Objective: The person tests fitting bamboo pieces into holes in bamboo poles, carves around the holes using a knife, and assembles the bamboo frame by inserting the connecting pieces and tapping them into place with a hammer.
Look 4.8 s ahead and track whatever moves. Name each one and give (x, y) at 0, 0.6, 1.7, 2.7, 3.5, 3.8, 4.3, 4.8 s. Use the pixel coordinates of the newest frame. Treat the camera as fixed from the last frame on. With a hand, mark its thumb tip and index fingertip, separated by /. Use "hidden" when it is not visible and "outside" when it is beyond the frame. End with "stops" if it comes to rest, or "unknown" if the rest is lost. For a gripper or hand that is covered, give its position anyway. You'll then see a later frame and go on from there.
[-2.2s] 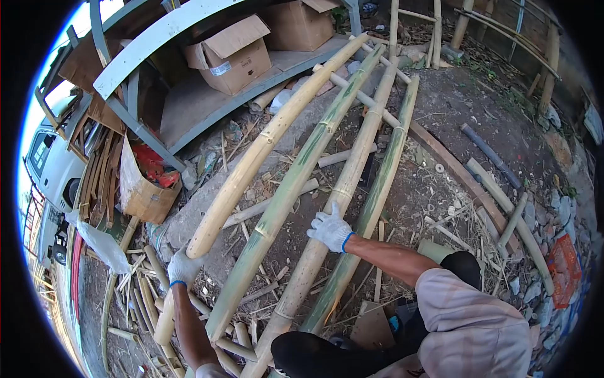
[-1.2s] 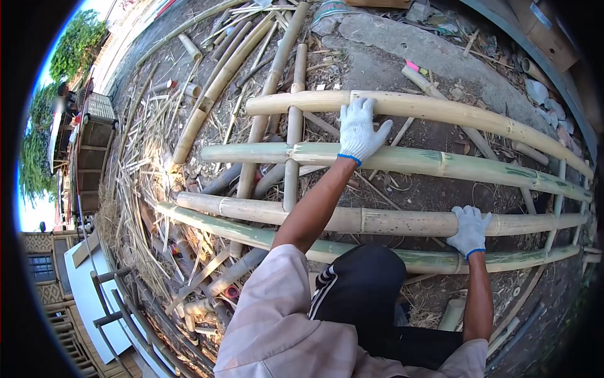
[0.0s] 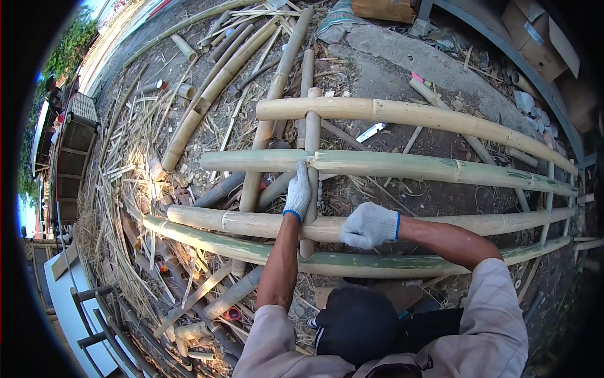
bamboo ladder-like frame: (396, 196) (389, 192) (483, 198) (380, 197) (400, 201) (396, 200) (471, 201) (468, 199)
short green bamboo tube: hidden hidden (471, 323) (281, 194) (260, 197) (418, 208) (481, 302) (482, 292)
left hand: (300, 163)/(317, 183) (302, 163)/(317, 181) (309, 168)/(301, 161) (321, 180)/(306, 172) (317, 194)/(311, 183) (253, 257)/(245, 255) (278, 237)/(281, 232) (286, 236)/(259, 239)
right hand: (347, 235)/(355, 233) (329, 222)/(336, 218) (452, 338)/(468, 334) (272, 202)/(268, 191) (300, 215)/(267, 184) (451, 250)/(462, 203) (458, 314)/(470, 321) (503, 251)/(507, 269)

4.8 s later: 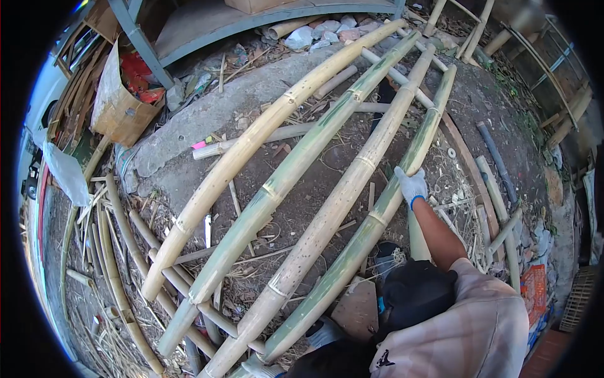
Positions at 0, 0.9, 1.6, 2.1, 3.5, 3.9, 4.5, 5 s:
bamboo ladder-like frame: (307, 194) (267, 255) (260, 257) (246, 274) (269, 237) (278, 223) (240, 264) (245, 253)
left hand: (239, 353)/(234, 366) (256, 338)/(254, 348) (249, 334)/(249, 344) (214, 357)/(214, 336) (202, 353)/(206, 329) (200, 354)/(204, 331) (213, 352)/(201, 327) (212, 343)/(201, 323)
right hand: (397, 170)/(421, 169) (312, 262)/(293, 238) (259, 318)/(230, 307) (195, 333)/(181, 304) (239, 324)/(219, 302) (268, 293)/(250, 271) outside (192, 310)/(196, 303)

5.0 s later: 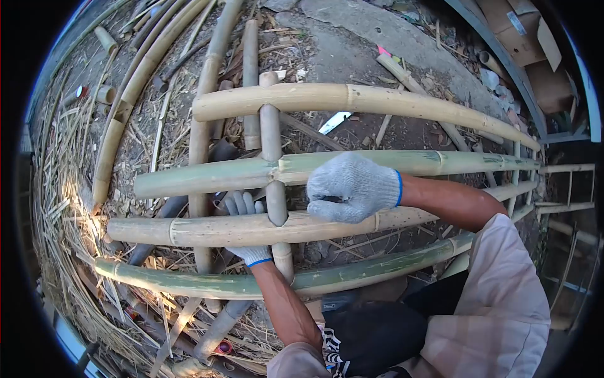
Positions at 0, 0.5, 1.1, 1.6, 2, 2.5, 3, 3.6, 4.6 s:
bamboo ladder-like frame: (396, 189) (421, 189) (383, 186) (386, 186) (385, 188) (381, 184) (382, 185) (387, 187) (394, 177)
short green bamboo tube: (457, 266) (457, 266) (504, 211) (297, 169) (295, 193) (301, 167) (314, 117) (283, 190) (389, 218)
left hand: (215, 228)/(227, 197) (220, 190)/(234, 171) (218, 211)/(231, 188) (219, 209)/(231, 184) (219, 206)/(231, 182) (217, 207)/(228, 183) (217, 196)/(229, 172) (218, 205)/(228, 181) (224, 197)/(236, 175)
right hand: (317, 201)/(329, 196) (452, 295)/(463, 295) (487, 244)/(510, 219) (297, 217)/(252, 233) (294, 219)/(247, 240) (296, 198)/(251, 219) (312, 172)/(256, 176) (303, 224)/(242, 226) (411, 246)/(382, 222)

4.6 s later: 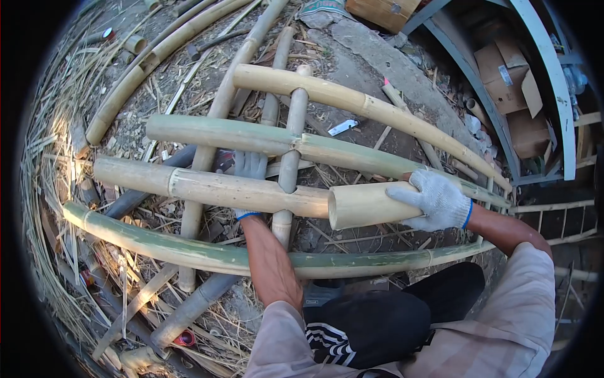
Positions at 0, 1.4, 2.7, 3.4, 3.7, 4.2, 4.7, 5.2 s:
bamboo ladder-like frame: (387, 180) (367, 184) (367, 184) (367, 184) (367, 184) (389, 185) stops
hammer with wooden handle: (217, 41) (217, 41) (211, 45) (180, 19) (352, 115) (352, 185) (328, 182) (331, 157)
left hand: (229, 169)/(243, 153) (229, 224)/(227, 212) (223, 107)/(210, 114) (218, 103)/(210, 113) (207, 104)/(190, 100) (300, 177)/(273, 167) (293, 171)/(272, 165) (299, 177)/(274, 166)
right hand: (409, 220)/(391, 188) (460, 210)/(468, 197) (222, 41)/(217, 30) (195, 23)/(199, 7) (361, 128)/(362, 116) (363, 197)/(373, 184) (340, 185)/(350, 172) (340, 167)/(352, 156)

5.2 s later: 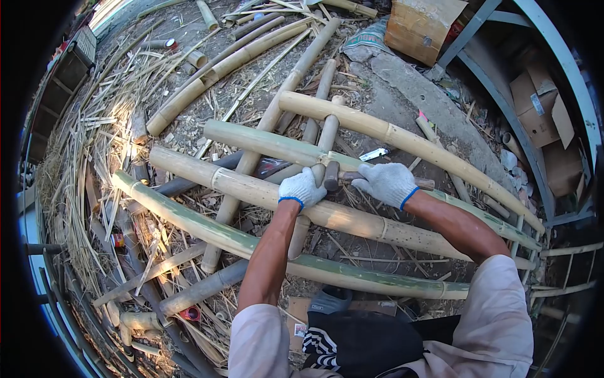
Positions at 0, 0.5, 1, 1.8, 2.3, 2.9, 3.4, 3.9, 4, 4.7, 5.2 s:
bamboo ladder-like frame: (408, 210) (409, 212) (406, 214) (410, 211) (411, 211) (408, 212) (412, 211) (428, 230) (428, 229) (425, 224) (400, 210)
hammer with wooden handle: (353, 177) (354, 193) (357, 197) (337, 171) (340, 164) (341, 178) (439, 264) (449, 296) (438, 291) (373, 254) (367, 246)
left hand: (324, 191)/(305, 179) (326, 186)/(304, 176) (323, 192)/(305, 177) (322, 183)/(310, 171) (321, 191)/(313, 176) (323, 188)/(311, 174) (300, 185)/(288, 174) (266, 198)/(281, 202) (270, 197)/(287, 203) (272, 193)/(287, 201) (275, 195)/(287, 200)
right hand: (356, 184)/(369, 176) (355, 196)/(367, 185) (363, 205)/(376, 194) (345, 178)/(360, 168) (349, 175)/(363, 167) (352, 182)/(365, 172) (436, 271)/(444, 266) (440, 304)/(445, 303) (427, 294)/(433, 288) (360, 258)/(369, 250) (359, 253)/(369, 243)

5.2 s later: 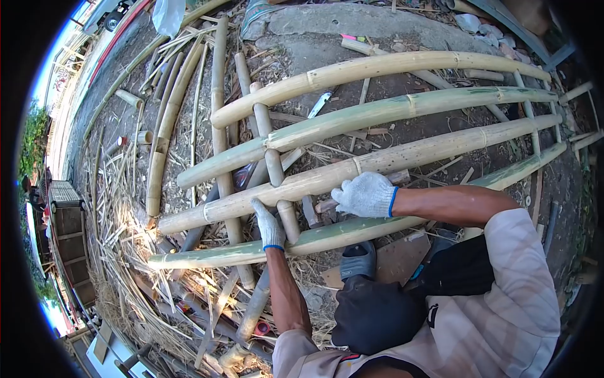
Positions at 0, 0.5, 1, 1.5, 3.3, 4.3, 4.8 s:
bamboo ladder-like frame: (373, 140) (369, 139) (390, 152) stops
hammer with wooden handle: (329, 204) (327, 206) (292, 78) (255, 59) hidden hidden hidden
left hand: (253, 200)/(270, 195) (251, 199)/(270, 195) (276, 245)/(262, 256) (280, 242)/(282, 244) outside unknown
right hand: (341, 209)/(346, 195) (339, 212)/(345, 198) (291, 84)/(302, 85) (257, 67)/(261, 66) (566, 291)/(563, 296) unknown

